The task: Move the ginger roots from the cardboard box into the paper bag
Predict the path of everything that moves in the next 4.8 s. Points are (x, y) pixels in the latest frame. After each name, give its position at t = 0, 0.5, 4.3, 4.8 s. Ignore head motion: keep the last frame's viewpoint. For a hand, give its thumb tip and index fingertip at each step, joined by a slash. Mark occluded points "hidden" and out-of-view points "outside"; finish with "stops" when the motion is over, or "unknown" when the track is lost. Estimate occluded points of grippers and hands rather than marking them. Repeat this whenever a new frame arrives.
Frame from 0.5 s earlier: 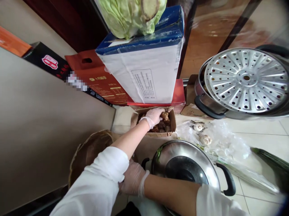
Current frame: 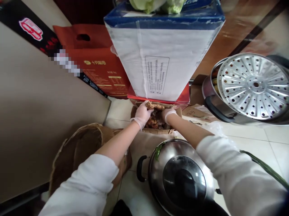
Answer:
brown paper bag: (86, 156) (86, 156) (94, 151) (98, 163)
left hand: (153, 111)/(152, 103) (156, 111)/(155, 105) (165, 125)/(167, 117) unknown

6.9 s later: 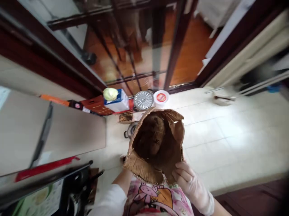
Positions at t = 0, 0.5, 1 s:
brown paper bag: (156, 145) outside outside
right hand: (191, 180)/(182, 180) outside outside

